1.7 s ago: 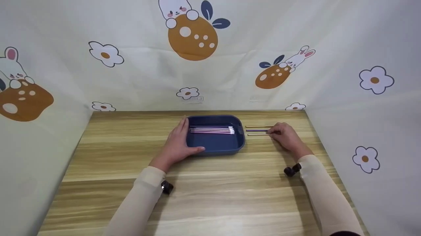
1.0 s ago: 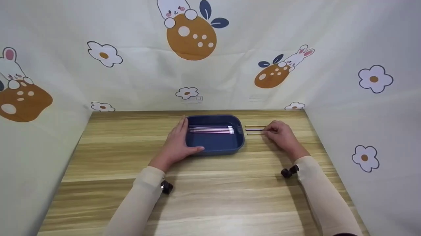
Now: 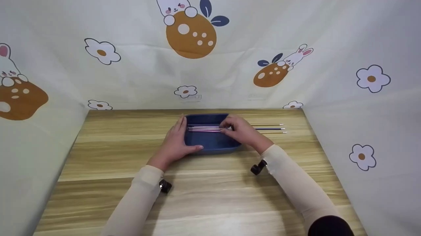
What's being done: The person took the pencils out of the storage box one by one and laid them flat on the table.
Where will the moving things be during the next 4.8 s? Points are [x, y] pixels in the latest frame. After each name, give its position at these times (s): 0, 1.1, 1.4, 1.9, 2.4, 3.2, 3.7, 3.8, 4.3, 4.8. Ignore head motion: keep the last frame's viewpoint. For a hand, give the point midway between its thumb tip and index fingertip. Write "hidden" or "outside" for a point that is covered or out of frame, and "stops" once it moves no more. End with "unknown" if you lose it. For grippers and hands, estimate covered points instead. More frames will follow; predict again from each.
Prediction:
red pencil with white eraser: [210, 131] [210, 132] [210, 132] [210, 133] [210, 134] [210, 133] [210, 131] [211, 131] [220, 132] [232, 133]
right hand: [218, 132] [210, 134] [210, 135] [209, 136] [209, 136] [209, 135] [211, 134] [213, 133] [223, 135] [234, 135]

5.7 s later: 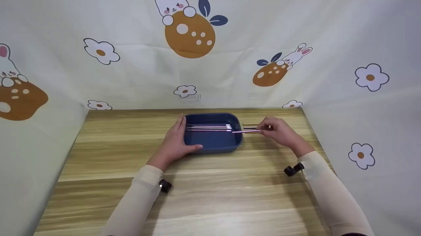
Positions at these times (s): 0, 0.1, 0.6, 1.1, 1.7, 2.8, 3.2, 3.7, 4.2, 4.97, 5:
red pencil with white eraser: [255, 131] [257, 131] [266, 130] [268, 132] [270, 133] [268, 136] stops
right hand: [255, 133] [257, 133] [266, 133] [271, 133] [271, 134] [267, 138] [266, 138] [266, 138] [265, 136] [236, 128] [234, 128]

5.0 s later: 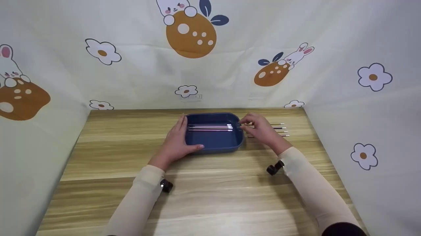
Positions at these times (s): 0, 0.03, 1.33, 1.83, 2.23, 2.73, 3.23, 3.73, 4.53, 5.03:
red pencil with white eraser: [210, 130] [210, 130] [210, 130] [210, 130] [210, 130] [211, 131] [211, 132] [211, 130] [216, 129] [223, 131]
right hand: [237, 128] [235, 128] [211, 133] [210, 134] [210, 134] [210, 134] [210, 135] [212, 133] [219, 132] [226, 134]

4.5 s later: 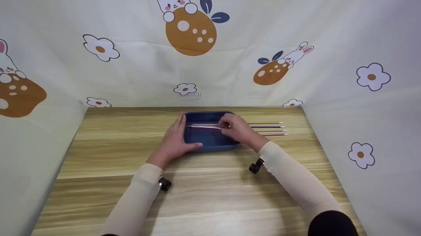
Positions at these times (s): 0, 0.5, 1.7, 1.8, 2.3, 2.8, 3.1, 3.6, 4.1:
red pencil with white eraser: [214, 128] [222, 129] [255, 133] [257, 133] [268, 136] stops
right hand: [218, 131] [225, 133] [255, 135] [257, 135] [269, 137] [273, 138] [272, 140] [270, 141] [268, 140]

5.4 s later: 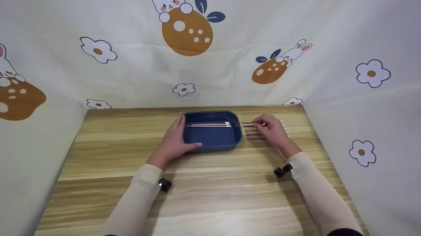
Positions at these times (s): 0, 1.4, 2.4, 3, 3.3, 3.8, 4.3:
right hand: [251, 126] [209, 129] [208, 130] [208, 130] [209, 132] [211, 130] [218, 131]

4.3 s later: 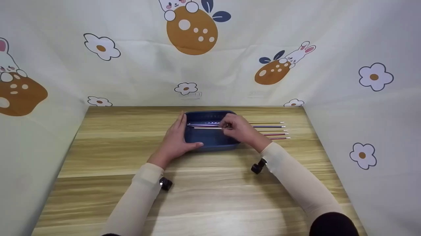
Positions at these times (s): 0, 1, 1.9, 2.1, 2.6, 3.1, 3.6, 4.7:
yellow pencil with white eraser: [217, 128] [237, 130] [258, 132] [261, 134] [270, 137] [272, 138] [273, 140] [271, 142]
right hand: [219, 131] [239, 133] [259, 135] [263, 137] [269, 139] [274, 140] [274, 142] [270, 144]

